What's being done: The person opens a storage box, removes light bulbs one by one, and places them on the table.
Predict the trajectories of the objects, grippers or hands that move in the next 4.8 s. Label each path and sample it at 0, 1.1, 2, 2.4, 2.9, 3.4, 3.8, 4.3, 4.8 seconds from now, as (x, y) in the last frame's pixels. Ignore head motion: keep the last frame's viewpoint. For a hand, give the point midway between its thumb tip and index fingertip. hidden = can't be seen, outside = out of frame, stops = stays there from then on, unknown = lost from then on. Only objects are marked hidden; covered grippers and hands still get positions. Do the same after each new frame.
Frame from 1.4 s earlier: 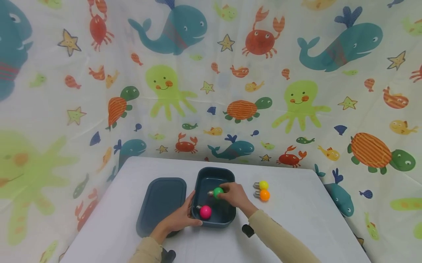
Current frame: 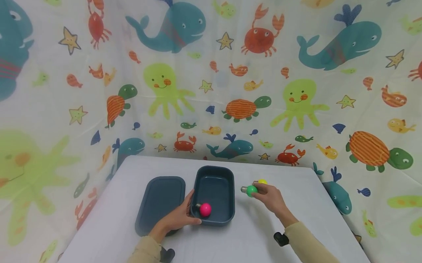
green light bulb: (251, 191) (265, 203) stops
right hand: (249, 190) (264, 203) (265, 205) (265, 198) (257, 190) (249, 187) (243, 185) (231, 185) (219, 187)

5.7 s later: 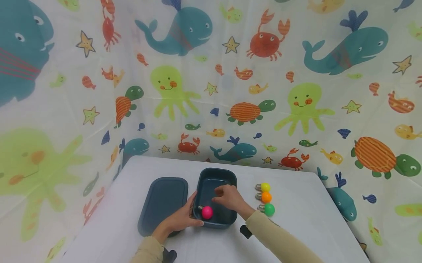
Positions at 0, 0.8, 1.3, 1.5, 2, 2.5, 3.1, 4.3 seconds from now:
pink light bulb: (206, 212) (206, 212) (206, 212) (206, 212) (205, 212) (205, 211) (207, 210) (227, 204)
right hand: (209, 196) (206, 205) (204, 210) (203, 212) (203, 212) (203, 210) (205, 209) (224, 203)

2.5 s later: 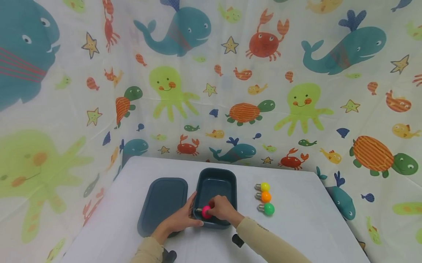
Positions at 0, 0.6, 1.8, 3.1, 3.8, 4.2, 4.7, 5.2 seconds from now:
pink light bulb: (206, 212) (207, 211) (227, 205) (253, 204) (263, 211) (267, 215) (269, 220) (270, 223)
right hand: (203, 210) (205, 210) (225, 204) (251, 203) (262, 211) (265, 216) (268, 221) (269, 224)

